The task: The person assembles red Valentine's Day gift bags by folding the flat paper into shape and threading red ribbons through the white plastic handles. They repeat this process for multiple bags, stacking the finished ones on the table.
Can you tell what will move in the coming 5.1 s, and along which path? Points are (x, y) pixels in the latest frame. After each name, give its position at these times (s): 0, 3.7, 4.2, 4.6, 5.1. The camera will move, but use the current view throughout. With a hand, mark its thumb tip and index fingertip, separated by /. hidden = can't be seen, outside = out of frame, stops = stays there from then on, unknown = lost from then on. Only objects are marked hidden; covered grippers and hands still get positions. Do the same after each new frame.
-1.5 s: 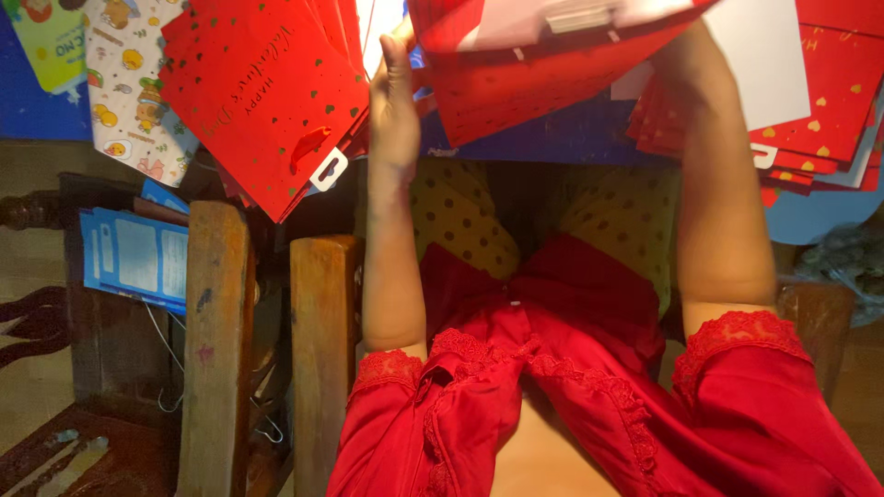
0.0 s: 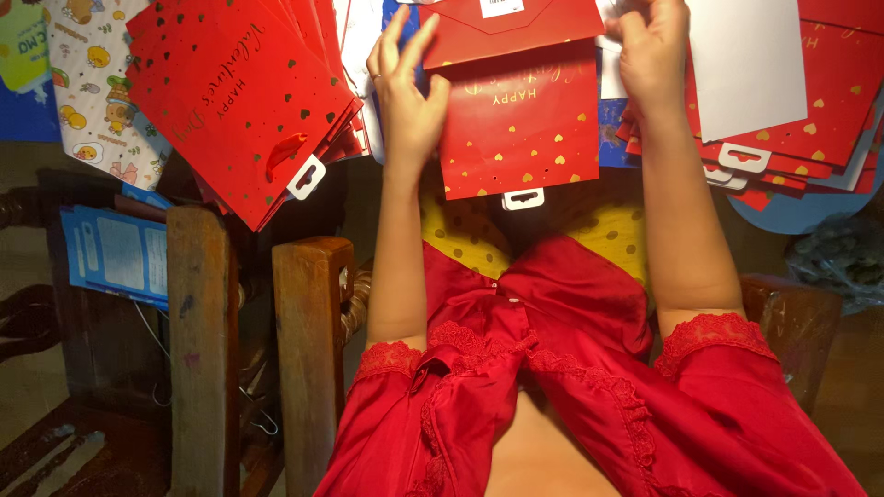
red Valentine's gift bag: (517, 90) (500, 99) (498, 95) (499, 95) (500, 108)
left hand: (436, 70)/(440, 5) (540, 179)/(524, 140) (529, 173)/(517, 142) (523, 166)/(511, 143) (524, 165)/(513, 147)

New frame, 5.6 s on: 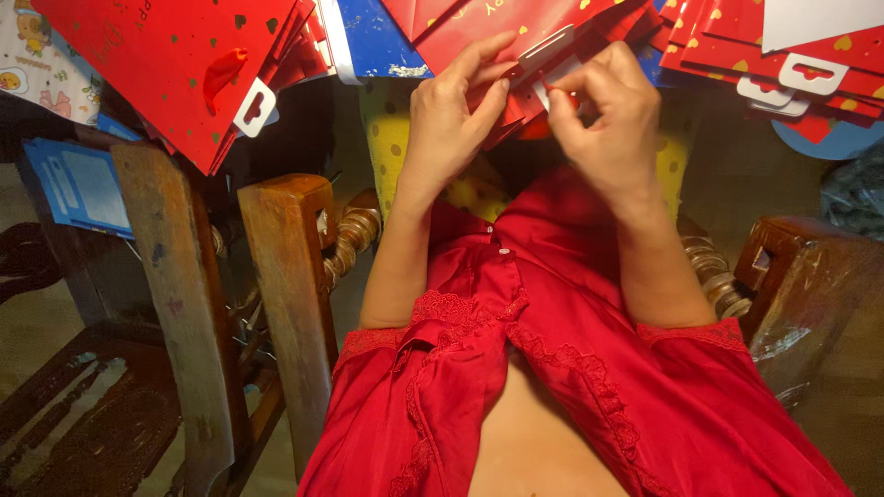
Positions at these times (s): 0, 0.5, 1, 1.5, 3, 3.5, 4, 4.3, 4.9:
red Valentine's gift bag: (514, 30) (512, 30) (513, 32) (510, 33) (509, 28) (500, 11) (494, 7) (493, 6) (495, 20)
red ribbon: (586, 108) (557, 101) (529, 95) (503, 89) (492, 83) (523, 53) (529, 63) (508, 62) (527, 62)
left hand: (504, 80)/(506, 32) (510, 100)/(510, 47) (509, 96)/(508, 47) (493, 69)/(498, 61) (497, 1)/outside (553, 45)/(550, 37) (562, 55)/(552, 46) (539, 52)/(546, 46) (485, 31)/(506, 18)
right hand: (555, 90)/(558, 85) (538, 107)/(543, 100) (535, 100)/(541, 86) (529, 99)/(533, 80) (568, 81)/(572, 67) (560, 93)/(592, 39) (581, 71)/(567, 73) (574, 69)/(569, 81) (612, 81)/(592, 96)

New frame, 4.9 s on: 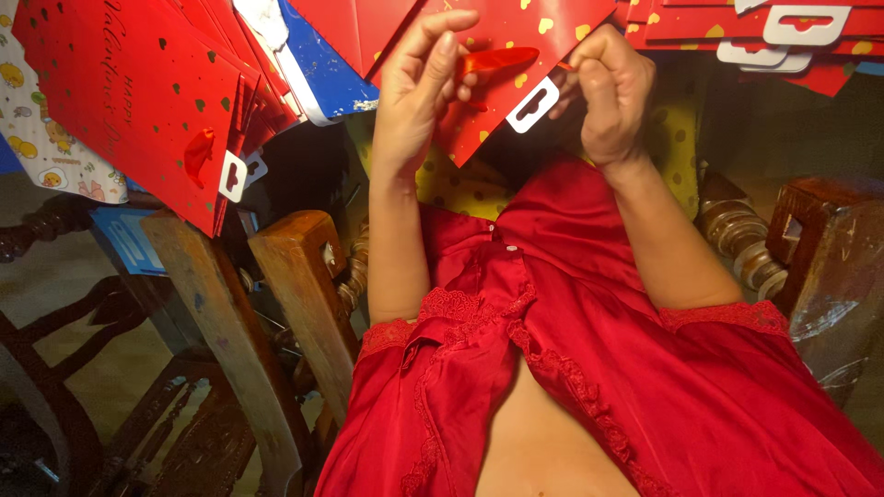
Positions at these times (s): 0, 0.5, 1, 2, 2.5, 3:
red Valentine's gift bag: (456, 25) (451, 29) (453, 32) (454, 55) (477, 110) (447, 48)
red ribbon: (497, 59) (504, 74) (506, 81) (451, 67) (507, 148) hidden
left hand: (446, 40)/(467, 20) (476, 60)/(480, 15) (490, 130)/(477, 88) (412, 122)/(393, 115) (435, 227)/(405, 232) (516, 61)/(515, 40)
right hand: (593, 59)/(576, 78) (641, 58)/(627, 52) (682, 64)/(642, 65) (541, 217)/(532, 158) (584, 114)/(571, 110) (561, 17)/outside

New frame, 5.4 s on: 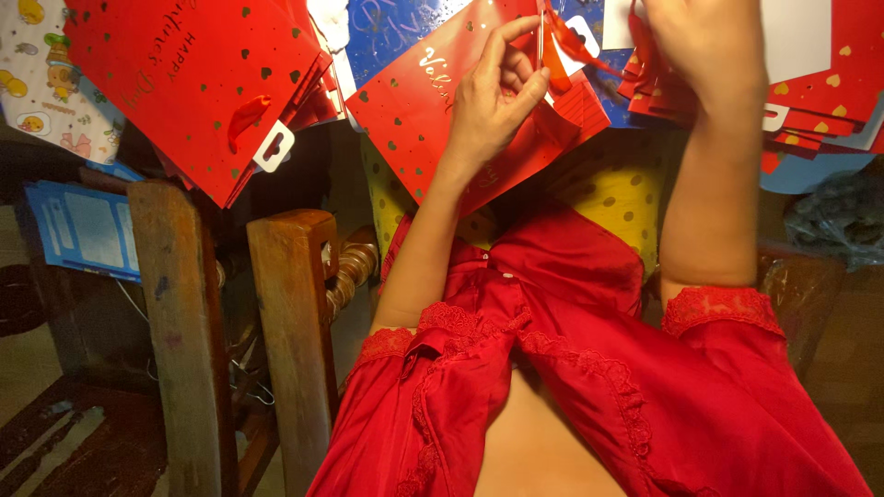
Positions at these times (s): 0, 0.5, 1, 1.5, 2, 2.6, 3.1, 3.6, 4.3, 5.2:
red ribbon: hidden hidden hidden (543, 67) (539, 76) (539, 98) (506, 89) (476, 85) (505, 154) (501, 152)
left hand: (546, 73)/(534, 19) (542, 71)/(533, 17) (532, 76)/(524, 24) (521, 82)/(517, 43) (522, 82)/(523, 50) (532, 110)/(527, 100) (454, 84)/(452, 81) (373, 78)/(373, 75) (491, 91)/(495, 76) (511, 89)/(509, 85)

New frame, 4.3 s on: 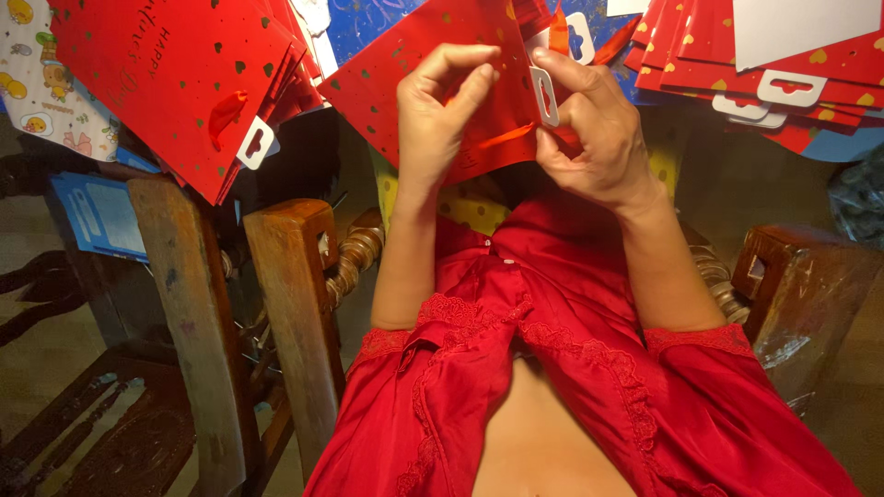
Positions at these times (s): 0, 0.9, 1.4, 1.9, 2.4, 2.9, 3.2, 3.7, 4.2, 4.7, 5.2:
red Valentine's gift bag: (449, 86) (450, 99) (453, 103) (456, 105) (457, 106) (458, 106) (456, 106) (452, 96) (447, 76) (530, 78) (526, 76)
red ribbon: (504, 137) (501, 134) (501, 99) (509, 94) (527, 80) (541, 75) (547, 81) (558, 71) (499, 69) (530, 125) (517, 67)
left hand: (487, 68)/(492, 52) (510, 64)/(509, 59) (478, 40)/(502, 27) (496, 62)/(504, 34) (511, 64)/(513, 39) (519, 66)/(514, 36) (594, 107)/(526, 8) (529, 99)/(507, 25) (492, 145)/(493, 81) (492, 181)/(519, 139) (461, 122)/(486, 93)
right hand: (544, 127)/(562, 124) (547, 84)/(543, 69) (522, 61)/(522, 37) (565, 18)/(558, 20) outside outside outside (632, 17)/(628, 9) (531, 186)/(519, 180) (562, 184)/(583, 174) (576, 196)/(540, 157)

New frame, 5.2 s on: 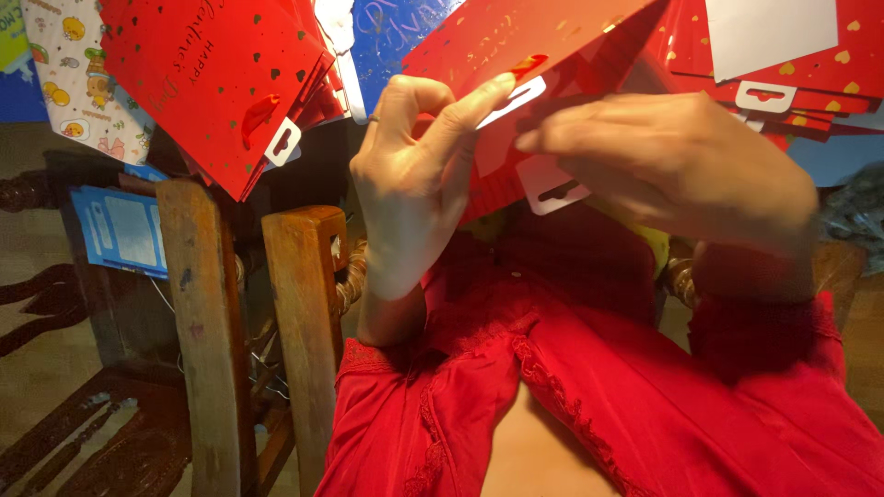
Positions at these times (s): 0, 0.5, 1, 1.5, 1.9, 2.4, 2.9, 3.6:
red Valentine's gift bag: (532, 76) (540, 65) (541, 45) (464, 73) (473, 79) stops
red ribbon: hidden hidden hidden (424, 83) (419, 101) (412, 116) (404, 112) (405, 123)
red ribbon: (525, 66) (489, 11) hidden hidden hidden hidden hidden hidden
left hand: (473, 118)/(498, 86) (440, 85)/(441, 58) (463, 122)/(452, 89) (421, 128)/(394, 101) (425, 127)/(408, 102) (449, 163)/(379, 147) (437, 155)/(385, 132) (507, 68)/(487, 16)
right hand: (578, 187)/(545, 149) (719, 143)/(791, 46) (483, 197)/(493, 124) (501, 174)/(508, 121) (557, 116)/(573, 40) (511, 122)/(517, 82) (514, 122)/(513, 78) (548, 71)/(535, 58)

